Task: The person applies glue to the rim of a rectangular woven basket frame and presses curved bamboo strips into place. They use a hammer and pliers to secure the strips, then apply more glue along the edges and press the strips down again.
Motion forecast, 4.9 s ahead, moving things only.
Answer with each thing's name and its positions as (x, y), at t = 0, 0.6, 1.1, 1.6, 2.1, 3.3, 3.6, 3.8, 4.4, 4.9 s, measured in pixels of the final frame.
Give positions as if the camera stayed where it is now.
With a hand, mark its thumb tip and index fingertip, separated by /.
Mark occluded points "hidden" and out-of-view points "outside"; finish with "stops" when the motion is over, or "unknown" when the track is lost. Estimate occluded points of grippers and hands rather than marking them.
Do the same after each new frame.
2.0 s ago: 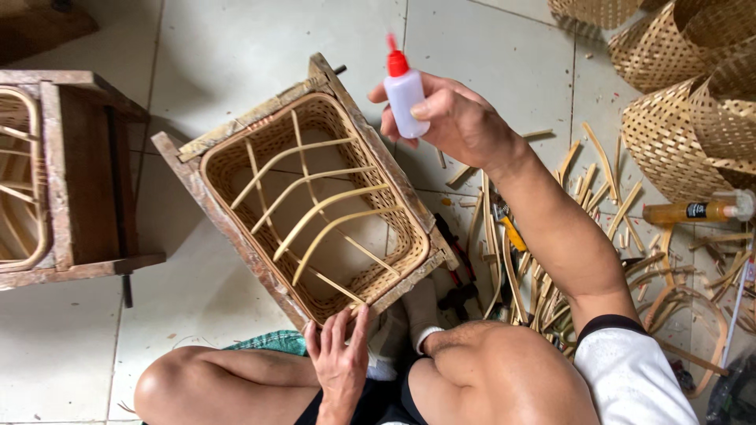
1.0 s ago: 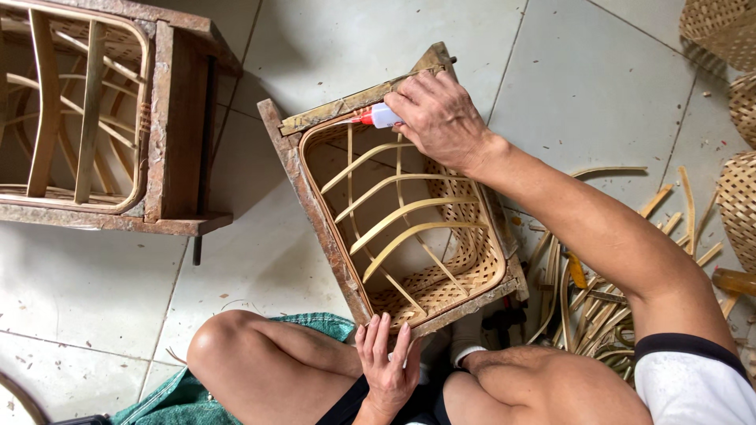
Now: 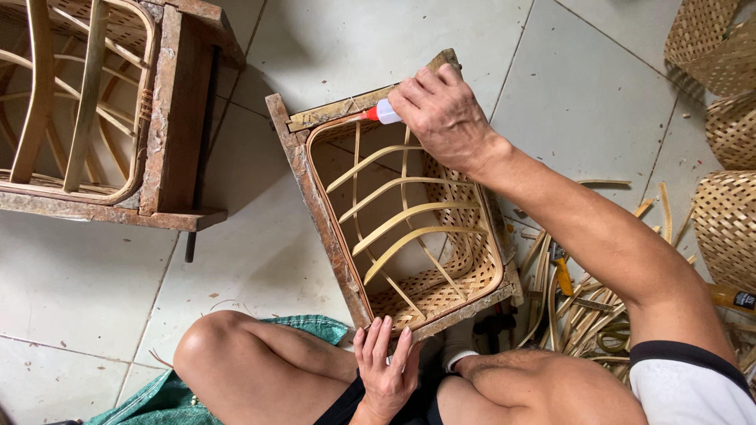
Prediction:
small white glue bottle with red nozzle: (389, 111) (434, 96) (436, 100) (454, 92) (483, 89) (487, 199) (493, 220) (491, 218) (502, 259) (520, 311)
left hand: (414, 346)/(407, 329) (415, 346)/(407, 331) (415, 347)/(406, 332) (413, 348)/(405, 332) (411, 349)/(400, 333) (409, 345)/(400, 332) (410, 344)/(400, 330) (410, 343)/(400, 329) (407, 340)/(396, 327) (378, 334)/(337, 317)
right hand: (399, 102)/(398, 94) (440, 102)/(441, 83) (445, 96)/(443, 84) (458, 89)/(458, 76) (490, 88)/(489, 74) (490, 198)/(490, 209) (497, 221)/(495, 229) (494, 219)/(495, 229) (506, 261)/(505, 269) (519, 326)/(526, 297)

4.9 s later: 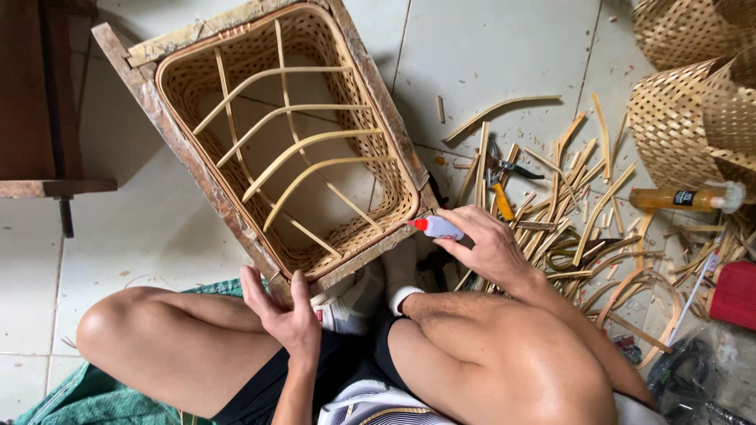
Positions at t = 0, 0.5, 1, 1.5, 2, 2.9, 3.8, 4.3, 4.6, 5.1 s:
small white glue bottle with red nozzle: (439, 228) (423, 231) (444, 219) (402, 237) (372, 248) (294, 216) (253, 199) (232, 176) (220, 154) (207, 133)
left hand: (300, 276)/(249, 264) (305, 281)/(262, 248) (307, 281)/(261, 244) (306, 280)/(260, 242) (307, 279)/(255, 238) (275, 258)/(256, 233) (281, 254)/(262, 228) stops
right hand: (441, 244)/(442, 212) (435, 237)/(425, 215) (456, 226)/(446, 204) (416, 241)/(402, 222) (387, 251)/(371, 237) (308, 207)/(283, 196) (258, 184)/(243, 178) (236, 160)/(224, 157) (222, 133)/(211, 129) (203, 114)/(194, 109)

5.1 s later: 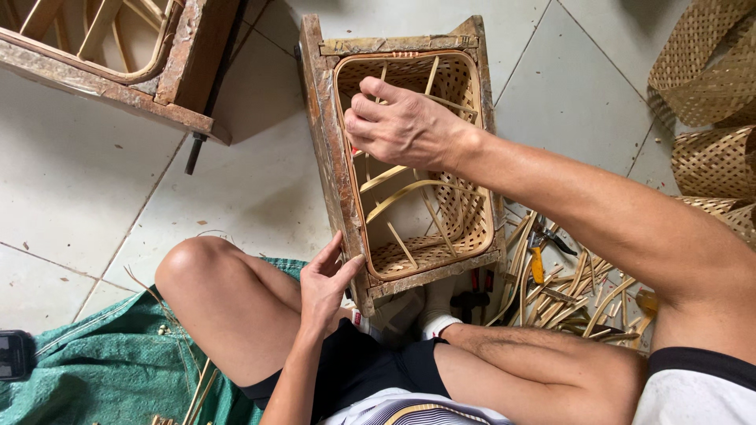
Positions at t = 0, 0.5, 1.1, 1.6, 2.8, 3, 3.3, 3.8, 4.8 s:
small white glue bottle with red nozzle: (361, 142) (371, 126) (355, 100) (347, 68) (418, 59) (427, 60) (446, 60) (544, 93) (710, 292)
left hand: (359, 260)/(341, 232) (358, 260)/(340, 232) (357, 262)/(341, 234) (356, 267)/(339, 239) (352, 269)/(336, 240) (351, 269)/(336, 241) (350, 272)/(335, 242) (248, 153)/(249, 148) (435, 241)/(442, 228)
right hand: (365, 127)/(360, 120) (368, 129)/(363, 124) (356, 88)/(357, 80) (346, 45)/(348, 44) (427, 50)/(428, 41) (434, 54)/(433, 42) (454, 56)/(454, 46) (546, 103)/(536, 81) (699, 319)/(680, 281)

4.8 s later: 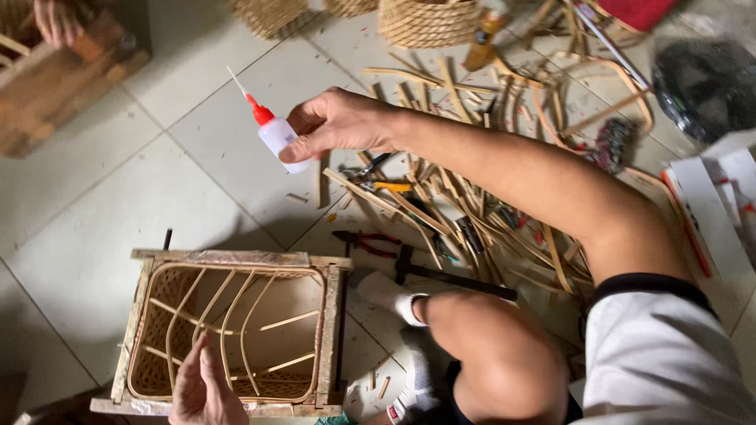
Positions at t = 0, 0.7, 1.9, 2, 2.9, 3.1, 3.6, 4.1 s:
small white glue bottle with red nozzle: (281, 141) (338, 260) (322, 265) (322, 269) (312, 234) (303, 243) (300, 236) (268, 232)
left hand: (204, 353)/(205, 337) (335, 392)/(315, 393) (340, 376)/(291, 402) (339, 377)/(291, 402) (338, 374)/(288, 398) (338, 372)/(288, 397) (339, 371)/(291, 396) (341, 369)/(293, 393)
right hand: (290, 164)/(286, 148) (350, 255)/(325, 250) (327, 253)/(312, 255) (326, 256)/(312, 258) (316, 247)/(323, 229) (302, 255)/(318, 242) (299, 246)/(318, 234) (266, 240)/(285, 228)

